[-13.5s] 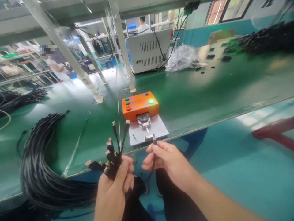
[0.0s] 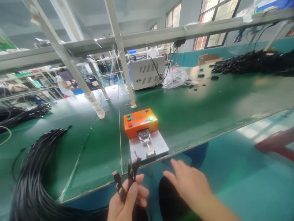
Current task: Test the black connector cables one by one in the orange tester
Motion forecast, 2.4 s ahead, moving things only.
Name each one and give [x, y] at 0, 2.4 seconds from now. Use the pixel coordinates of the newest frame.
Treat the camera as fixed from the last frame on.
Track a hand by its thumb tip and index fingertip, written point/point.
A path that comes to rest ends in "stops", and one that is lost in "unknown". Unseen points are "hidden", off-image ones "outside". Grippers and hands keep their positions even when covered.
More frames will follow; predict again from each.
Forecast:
right hand: [165, 172]/[168, 171] [167, 175]/[177, 188]

